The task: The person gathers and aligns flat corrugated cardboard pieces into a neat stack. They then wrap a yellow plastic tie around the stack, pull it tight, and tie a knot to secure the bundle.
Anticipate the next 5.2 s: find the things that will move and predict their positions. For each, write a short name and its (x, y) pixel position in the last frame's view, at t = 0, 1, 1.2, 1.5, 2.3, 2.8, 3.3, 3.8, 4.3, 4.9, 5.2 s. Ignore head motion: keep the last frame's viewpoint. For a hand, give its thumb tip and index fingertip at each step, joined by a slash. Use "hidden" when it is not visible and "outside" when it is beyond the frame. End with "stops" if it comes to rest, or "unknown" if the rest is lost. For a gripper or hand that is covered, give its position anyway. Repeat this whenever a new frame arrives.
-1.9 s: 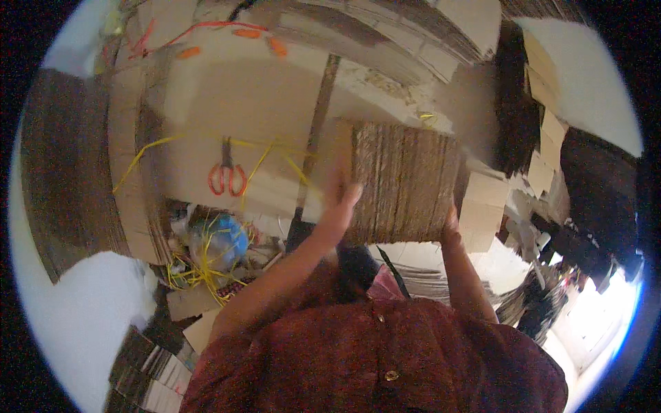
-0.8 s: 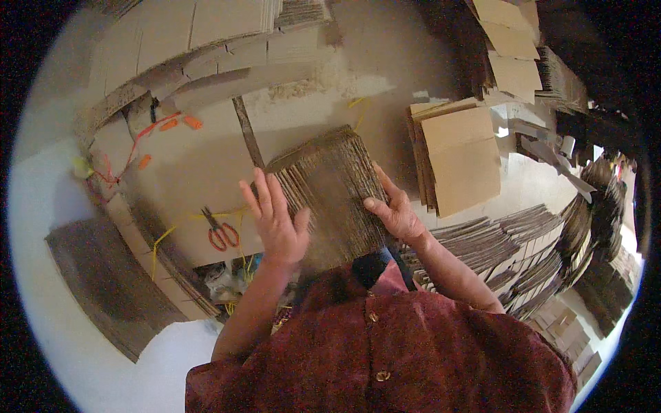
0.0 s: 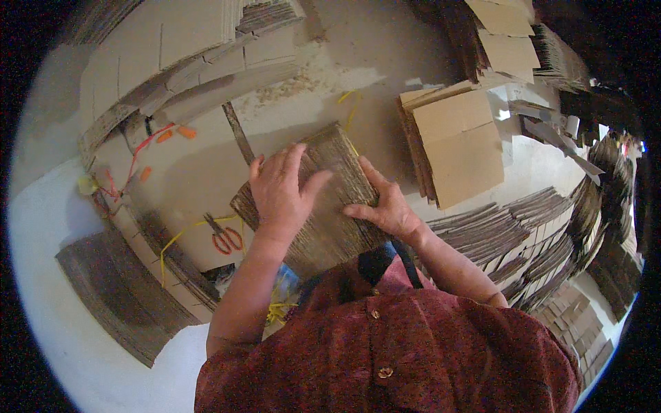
stack of corrugated cardboard pieces: (315, 201) (318, 196) (318, 201) (313, 196) (315, 197) (306, 190) (314, 186) (318, 186) (315, 192) (297, 194) (286, 201)
yellow plastic tie: (191, 224) (191, 224) (191, 224) (191, 224) (191, 224) (191, 224) (191, 224) (325, 157) (357, 144) (370, 150) (350, 183)
left hand: (327, 171)/(303, 146) (250, 208)/(273, 187) (250, 214)/(271, 194) (248, 204)/(271, 189) (281, 167)/(277, 142) (351, 199)/(353, 164) (343, 199)/(341, 175) (343, 201)/(339, 176) (338, 201)/(337, 173) (347, 199)/(343, 173) (348, 206)/(352, 178)
right hand: (348, 212)/(364, 159) (348, 196)/(354, 152) (358, 197)/(364, 155) (346, 185)/(352, 149) (339, 187)/(348, 150) (362, 175)/(348, 157) (333, 103)/(339, 102) (367, 138)/(369, 138) (363, 138)/(359, 148) (355, 165)/(351, 169) (294, 231)/(288, 222)

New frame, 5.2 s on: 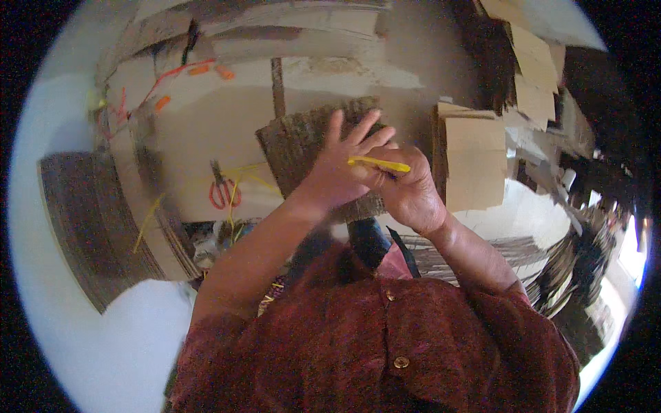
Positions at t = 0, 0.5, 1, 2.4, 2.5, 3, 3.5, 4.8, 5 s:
stack of corrugated cardboard pieces: (320, 160) (350, 143) stops
yellow plastic tie: (380, 163) (371, 151) (311, 180) (301, 158) (300, 158) (282, 166) (275, 172) (274, 167) (292, 158)
left hand: (384, 177)/(394, 153) (299, 196)/(282, 178) (322, 187)/(301, 169) (290, 159)/(290, 156) (291, 158)/(290, 157) (321, 160)/(325, 158) (325, 154)/(326, 150) (268, 153)/(268, 140) (286, 144)/(285, 131)
right hand: (354, 173)/(350, 163) (340, 147)/(333, 142) (301, 183)/(294, 174) (287, 166)/(283, 164) (288, 166)/(285, 163) (287, 166)/(282, 165) (291, 168)/(285, 166) (298, 160)/(292, 157) (292, 162)/(287, 157)

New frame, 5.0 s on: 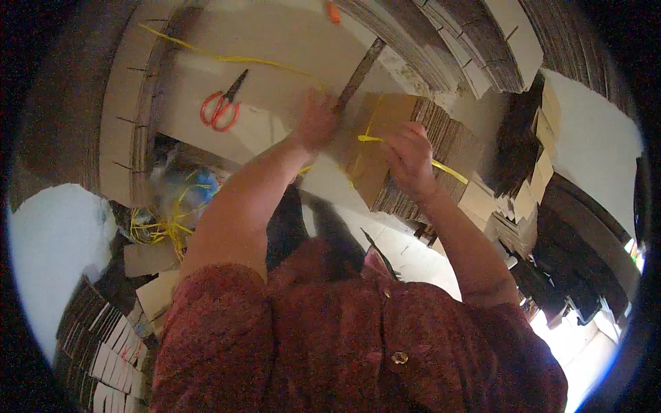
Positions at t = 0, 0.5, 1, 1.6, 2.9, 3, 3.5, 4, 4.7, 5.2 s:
stack of corrugated cardboard pieces: (410, 155) (410, 155) (410, 155) (410, 155) (410, 155) (410, 155) (410, 155) (412, 162) (410, 177) (408, 177)
yellow plastic tie: (370, 138) (367, 131) (391, 137) (369, 128) (405, 142) (403, 150) (400, 144) (412, 133) (417, 159) (409, 164)
left hand: (335, 116)/(343, 104) (359, 154)/(356, 152) (411, 94)/(409, 110) (369, 136)/(373, 135) (374, 102)/(371, 109) (378, 120)/(370, 121) (381, 117)/(374, 123) (369, 121)/(356, 102) (373, 104)/(370, 106) (362, 102)/(363, 108)
right hand: (384, 146)/(385, 139) (381, 141)/(383, 138) (380, 150)/(380, 143) (383, 147)/(377, 140) (443, 137)/(431, 161) (442, 135)/(432, 160) (435, 131)/(425, 159) (441, 154)/(432, 175) (442, 179)/(434, 195) (445, 185)/(436, 197)

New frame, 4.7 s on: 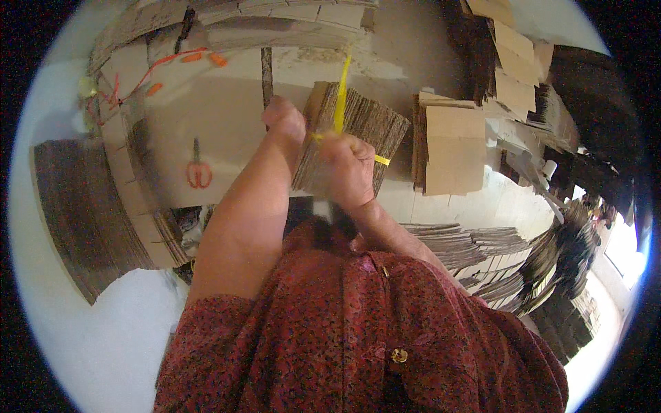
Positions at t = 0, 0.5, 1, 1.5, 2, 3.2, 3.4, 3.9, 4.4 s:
stack of corrugated cardboard pieces: (349, 142) (351, 143) (344, 147) (343, 153) (345, 144) (324, 145) (324, 145) (324, 145) (335, 142)
yellow plastic tie: (336, 126) (339, 133) (327, 140) (341, 142) (329, 138) (312, 129) (305, 124) (301, 128) (298, 134)
left hand: (288, 102)/(290, 104) (286, 104)/(293, 107) (277, 101)/(282, 108) (319, 122)/(313, 127) (312, 120)/(303, 130) (271, 131)/(272, 142) (282, 137)/(278, 134) (270, 123)/(280, 134) (286, 119)/(278, 121)
right hand: (332, 139)/(329, 160) (346, 141)/(345, 157) (360, 121)/(365, 141) (327, 83)/(327, 86) (356, 129)/(384, 97) (327, 103)/(312, 120) (332, 104)/(319, 124) (329, 104)/(317, 124) (313, 120)/(306, 143)

